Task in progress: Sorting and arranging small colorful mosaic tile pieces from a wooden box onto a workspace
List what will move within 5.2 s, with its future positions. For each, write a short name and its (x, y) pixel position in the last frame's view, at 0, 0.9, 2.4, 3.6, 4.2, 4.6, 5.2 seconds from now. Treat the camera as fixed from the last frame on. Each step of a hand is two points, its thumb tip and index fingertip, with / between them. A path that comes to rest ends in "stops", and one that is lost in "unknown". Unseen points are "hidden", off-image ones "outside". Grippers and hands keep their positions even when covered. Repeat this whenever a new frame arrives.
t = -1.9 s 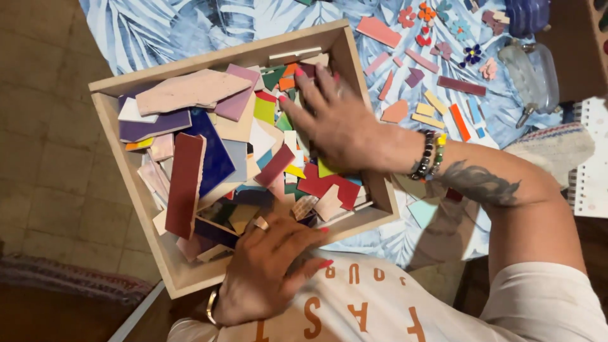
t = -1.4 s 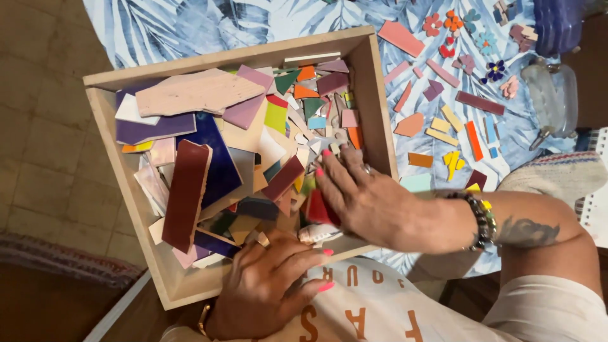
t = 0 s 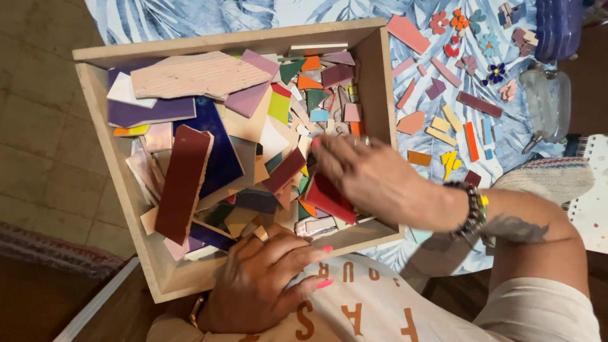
right hand: (346, 168)/(310, 145) (349, 78)/(333, 77) (353, 116)/(324, 82) (349, 142)/(329, 118) (337, 119)/(331, 99) (333, 98)/(313, 111) (331, 107)/(310, 114)

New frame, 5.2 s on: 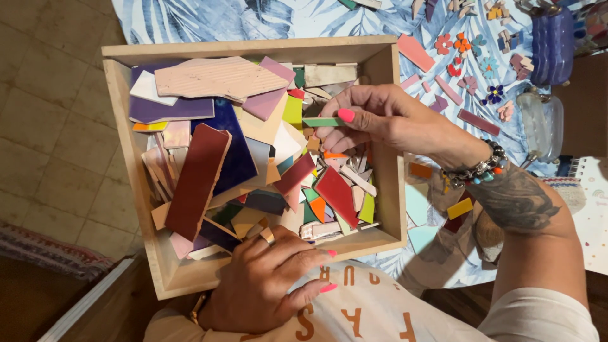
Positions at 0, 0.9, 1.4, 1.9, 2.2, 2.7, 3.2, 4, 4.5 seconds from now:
narrow green tile strip: (323, 122) (344, 119) hidden hidden hidden (484, 169) (510, 182) (489, 175) (497, 176)
pale olive-beige tile strip: (331, 75) (331, 75) (331, 75) (331, 75) (331, 75) (331, 75) (331, 75) (331, 75) (342, 81)
left hand: (330, 281)/(329, 256) (332, 284)/(331, 255) (333, 285)/(333, 259) (331, 288)/(331, 262) (331, 290)/(332, 265) (343, 282)/(337, 261) (344, 287)/(343, 268) outside (322, 91)/(312, 92)
right hand: (341, 116)/(321, 121) (364, 122)/(347, 117) (496, 13)/(519, 8) (435, 6)/(444, 9) (448, 32)/(461, 39) (498, 184)/(500, 174) (516, 196)/(519, 188) (501, 189)/(499, 177) (504, 195)/(500, 187)

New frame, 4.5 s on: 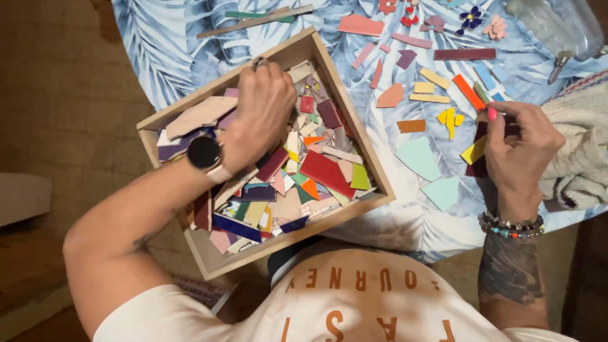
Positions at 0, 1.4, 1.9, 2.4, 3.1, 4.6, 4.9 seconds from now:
pale olive-beige tile strip: (297, 73) (213, 131) hidden hidden hidden hidden hidden
left hand: (278, 88)/(267, 91) (192, 121)/(188, 120) (284, 77)/(289, 82) (288, 126)/(285, 120) (280, 103)/(284, 90) (283, 84)/(292, 78) (290, 95)/(291, 84)
right hand: (501, 110)/(492, 104) (494, 115)/(485, 108) (496, 116)/(487, 107) (489, 114)/(485, 111) (490, 115)/(485, 113) (550, 107)/(551, 109) (545, 106)/(547, 111)

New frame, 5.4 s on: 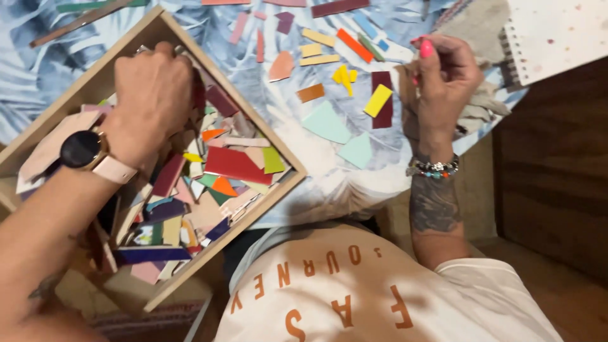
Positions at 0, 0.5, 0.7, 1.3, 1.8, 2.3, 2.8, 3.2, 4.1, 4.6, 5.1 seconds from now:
small yellow rectangular tile: hidden hidden hidden (335, 183) (371, 119) (370, 125) (385, 109) (379, 107) stops
left hand: (172, 77)/(171, 86) (182, 76)/(156, 79) (226, 172)/(219, 163) (275, 229)/(281, 225) (265, 208)/(262, 198) (259, 201)/(260, 194) (259, 199)/(261, 191) (265, 198)/(264, 191) (169, 233)/(157, 215) (152, 84)/(158, 78) (137, 98)/(147, 87)
right hand: (425, 44)/(424, 42) (416, 48)/(411, 48) (348, 149)/(335, 137) (328, 195)/(335, 179) (375, 119)/(378, 111) (374, 124)/(378, 118) (388, 105)/(388, 99) (393, 112)/(397, 97) (329, 176)/(318, 167) (256, 217)/(246, 211) (253, 213)/(246, 208)

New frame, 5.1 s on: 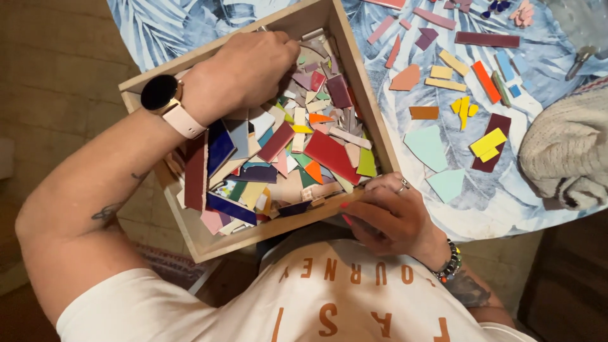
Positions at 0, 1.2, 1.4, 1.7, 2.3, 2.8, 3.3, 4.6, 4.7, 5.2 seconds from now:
small maroon rectangular tile: (339, 91) (339, 91) (339, 91) (339, 91) (339, 91) (339, 91) (339, 91) (319, 96) (317, 96) (333, 107)
long lime green tile shard: (264, 91) (264, 91) (264, 91) (264, 91) (264, 91) (264, 91) (278, 106) hidden hidden hidden
left hand: (271, 69)/(282, 61) (287, 88)/(290, 74) (293, 87)/(285, 81) (299, 81)/(288, 83) (289, 171)/(280, 173) (283, 159)/(277, 137) (280, 117)/(268, 93) (310, 99)/(310, 94) (310, 103)/(314, 101) (336, 120)/(335, 115)

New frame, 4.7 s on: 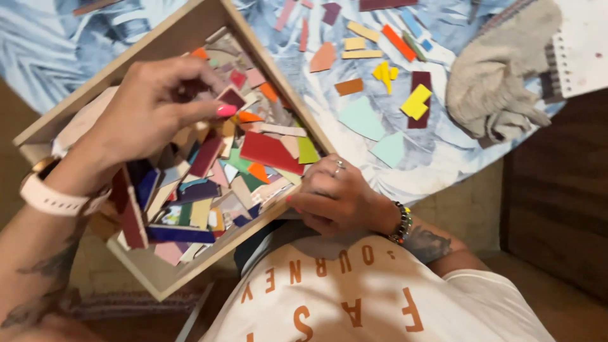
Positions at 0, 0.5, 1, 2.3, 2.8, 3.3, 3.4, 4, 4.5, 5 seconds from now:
small maroon rectangular tile: (231, 99) (250, 106) (237, 101) (340, 181) (420, 142) (422, 140) (420, 136) (415, 139) (413, 148) (410, 150)
left hand: (225, 107)/(228, 104) (254, 118)/(252, 113) (221, 72)/(241, 88) (303, 200)/(347, 170) (296, 266)/(298, 231) (328, 242)/(325, 224) (326, 237)/(324, 221) (248, 224)/(250, 213) (242, 260)/(241, 240) (247, 103)/(238, 87)
right hand: (300, 205)/(294, 201) (300, 205)/(292, 201) (296, 203)/(291, 200) (339, 188)/(344, 165) (434, 146)/(435, 140) (432, 150)/(439, 135) (427, 147)/(438, 135) (421, 150)/(434, 136) (421, 158)/(432, 148) (414, 156)/(436, 151)

